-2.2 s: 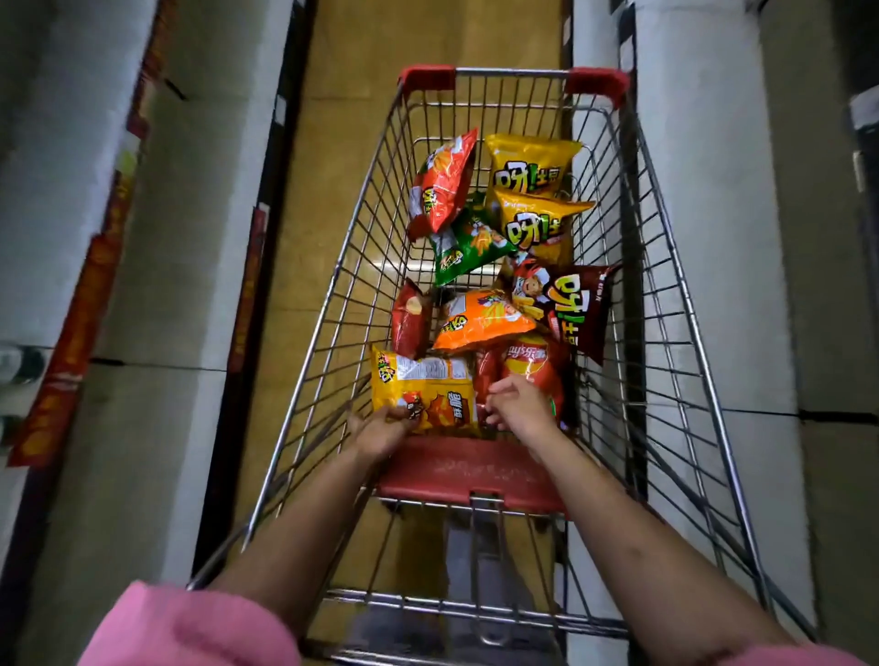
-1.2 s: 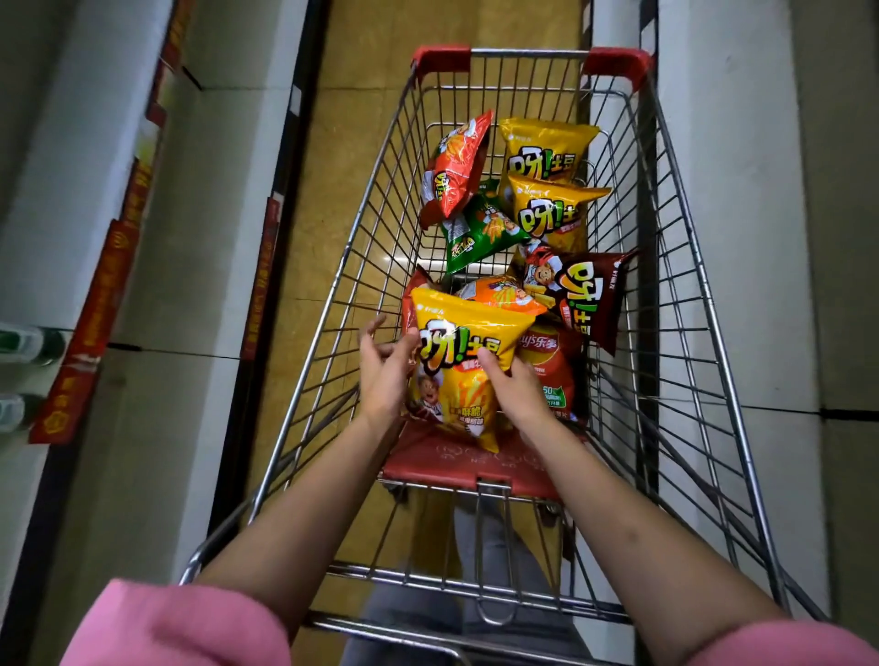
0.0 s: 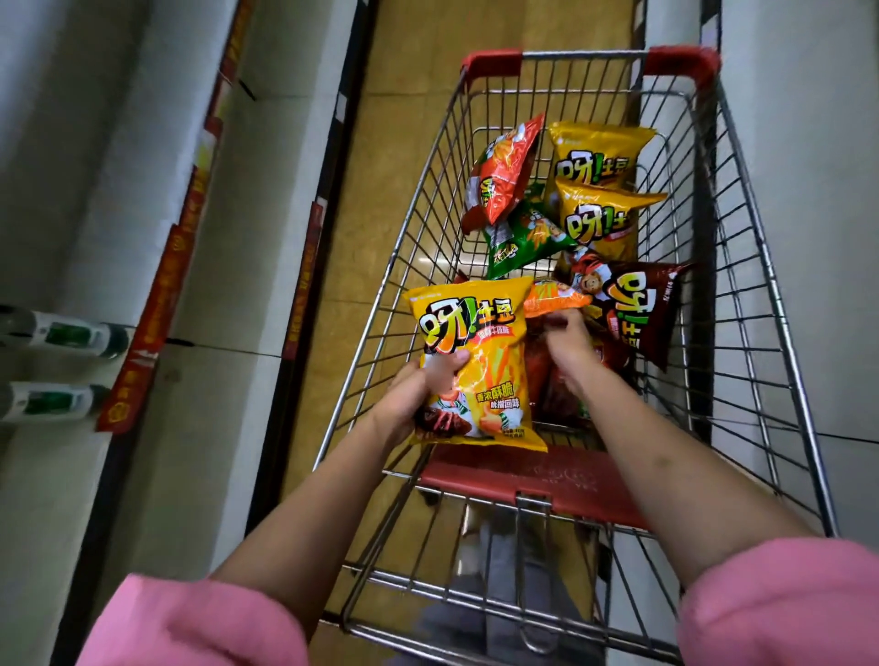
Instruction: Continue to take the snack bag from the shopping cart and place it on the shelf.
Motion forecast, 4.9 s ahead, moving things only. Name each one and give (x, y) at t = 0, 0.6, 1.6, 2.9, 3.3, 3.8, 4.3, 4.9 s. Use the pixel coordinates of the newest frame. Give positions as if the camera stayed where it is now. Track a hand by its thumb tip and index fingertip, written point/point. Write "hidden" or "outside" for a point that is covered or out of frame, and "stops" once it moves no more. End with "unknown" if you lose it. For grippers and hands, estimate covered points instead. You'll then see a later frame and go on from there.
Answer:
yellow potato-stick snack bag: (474, 364) (485, 343) (129, 88) hidden hidden hidden hidden hidden
orange potato-stick snack bag: (552, 298) (569, 276) hidden hidden hidden hidden hidden hidden
left hand: (472, 356)/(449, 362) (490, 358)/(473, 350) unknown
right hand: (548, 334)/(546, 311) (558, 277)/(535, 287) unknown

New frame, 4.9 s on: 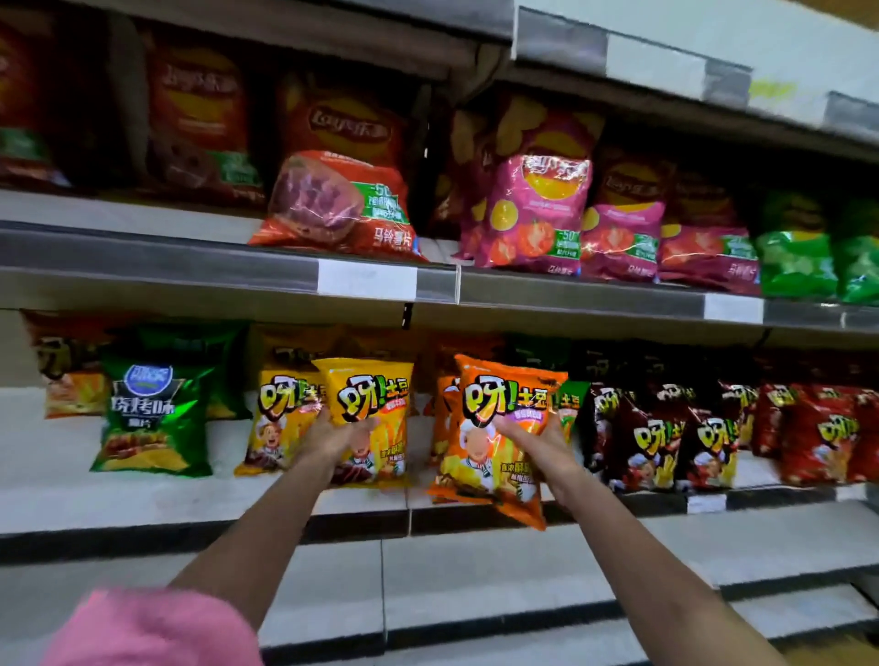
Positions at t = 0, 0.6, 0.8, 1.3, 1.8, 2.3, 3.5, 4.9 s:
yellow potato-stick snack bag: (367, 419) (385, 411) (388, 409) (387, 414) (387, 418) (387, 418) hidden hidden
orange potato-stick snack bag: (499, 437) (490, 418) (493, 414) (445, 464) (174, 584) outside outside outside
left hand: (380, 414)/(328, 407) (397, 402)/(366, 403) (396, 391)/(363, 403) (384, 424)/(377, 438) (152, 575)/(137, 558) outside outside unknown
right hand: (487, 413)/(528, 399) (492, 399)/(518, 391) (486, 389)/(519, 381) (434, 437)/(467, 406) (141, 572)/(215, 479) outside outside/(45, 414) outside

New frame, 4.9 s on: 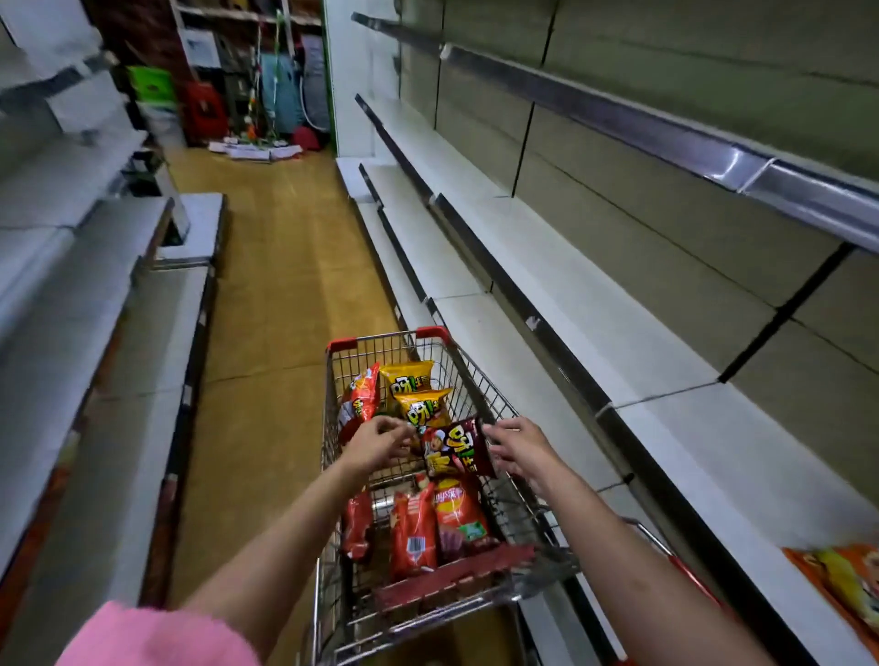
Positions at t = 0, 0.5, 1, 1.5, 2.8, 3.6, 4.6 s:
red Lay's chip bag: (413, 530) (413, 530) (413, 530) (418, 522) (410, 521) (401, 492) (366, 395)
red Lay's chip bag: (460, 515) (460, 515) (460, 515) (456, 510) (452, 526) (452, 495) (491, 391)
left hand: (409, 429)/(410, 431) (438, 449)/(435, 451) (415, 518)/(406, 534) (423, 519)/(404, 523) (419, 533)/(389, 519) (422, 495)/(375, 493) (357, 401)/(377, 402)
right hand: (483, 429)/(493, 427) (472, 444)/(478, 442) (447, 497)/(455, 491) (443, 516)/(459, 515) (441, 516)/(467, 524) (450, 506)/(456, 497) (475, 433)/(497, 403)

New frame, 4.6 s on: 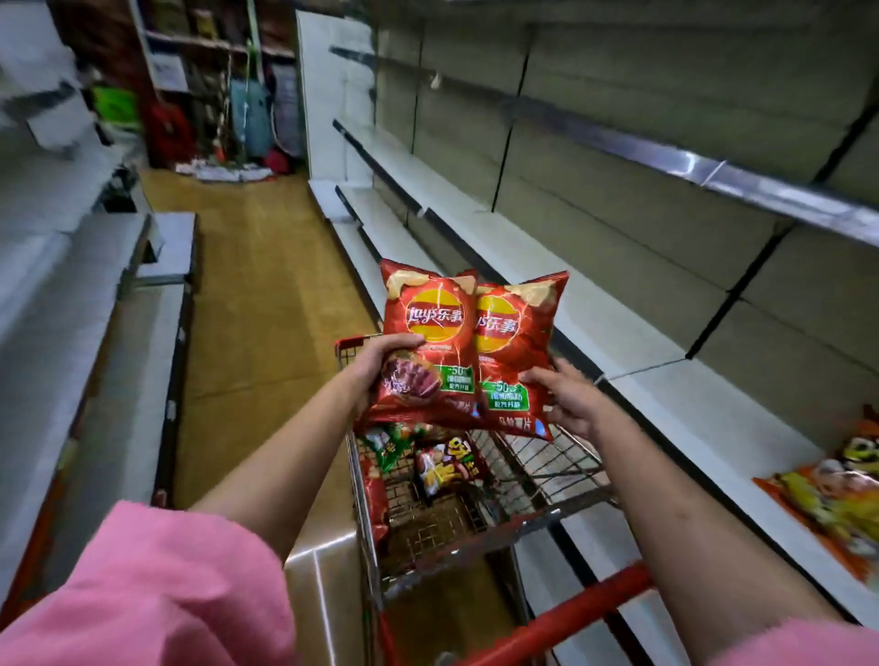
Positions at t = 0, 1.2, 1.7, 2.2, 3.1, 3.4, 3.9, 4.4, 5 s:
red Lay's chip bag: (427, 345) (667, 416) outside outside outside outside outside stops
red Lay's chip bag: (514, 354) outside hidden hidden hidden hidden hidden hidden hidden
left hand: (427, 344)/(433, 354) (745, 481)/(670, 443) outside outside outside outside outside outside (583, 317)/(578, 326)
right hand: (514, 379)/(524, 359) outside unknown

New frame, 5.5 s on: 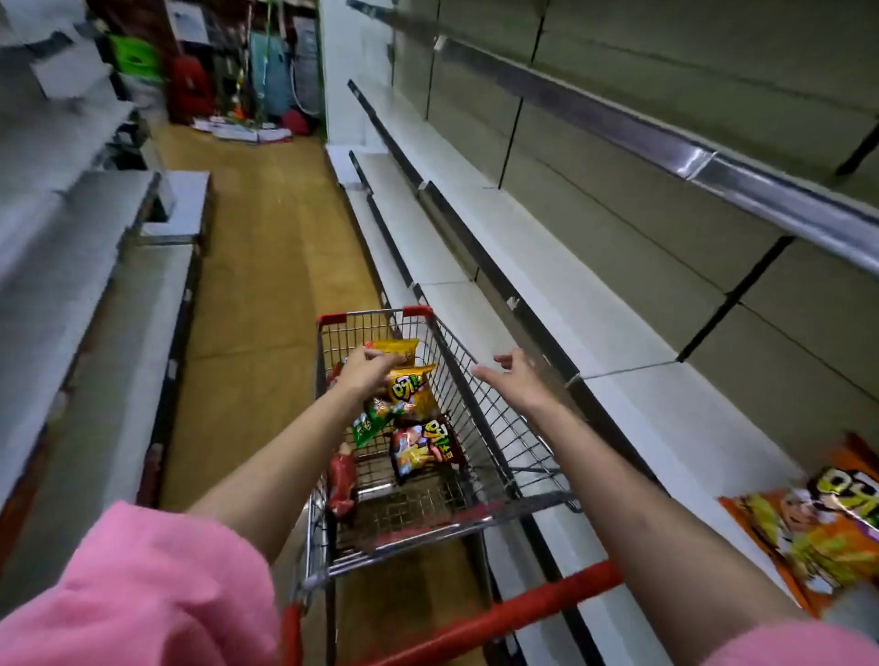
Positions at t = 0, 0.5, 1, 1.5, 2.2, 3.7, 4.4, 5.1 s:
red Lay's chip bag: (342, 479) (342, 479) (342, 479) (342, 467) (341, 468) (361, 362) (492, 358) outside
dark brown potato-stick snack bag: (424, 446) (424, 446) (424, 446) (424, 446) (416, 450) (436, 354) (598, 392) outside
left hand: (404, 357)/(396, 366) (370, 420)/(360, 426) (383, 476)/(362, 478) (373, 486)/(337, 472) (358, 479)/(328, 473) (360, 351)/(364, 366) (477, 400)/(492, 373) unknown
right hand: (470, 365)/(493, 355) (425, 408)/(440, 405) (428, 463)/(439, 464) (422, 472)/(429, 469) (417, 459)/(414, 454) (419, 377)/(437, 355) (550, 400)/(561, 395) unknown

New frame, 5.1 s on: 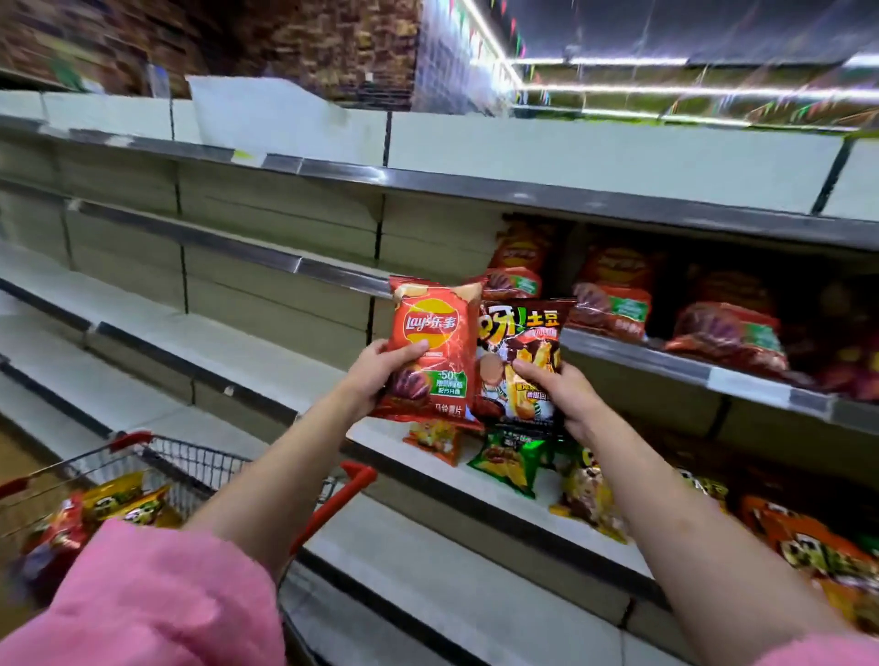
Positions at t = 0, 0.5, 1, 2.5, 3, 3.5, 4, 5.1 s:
red Lay's chip bag: (431, 350) (465, 292) (491, 268) (484, 261) (481, 265) (481, 265) (481, 265) hidden
dark brown potato-stick snack bag: (519, 363) (591, 326) (584, 293) (561, 301) (627, 370) (724, 467) outside outside
left hand: (431, 346)/(415, 349) (468, 280)/(452, 291) (488, 254)/(472, 265) (492, 268)/(478, 269) (587, 323)/(580, 352) (719, 438)/(686, 435) (877, 564)/(807, 542) outside
right hand: (508, 366)/(520, 365) (583, 323)/(600, 327) (586, 284)/(597, 291) (556, 294)/(574, 298) (623, 367)/(638, 369) (721, 461)/(733, 469) outside outside

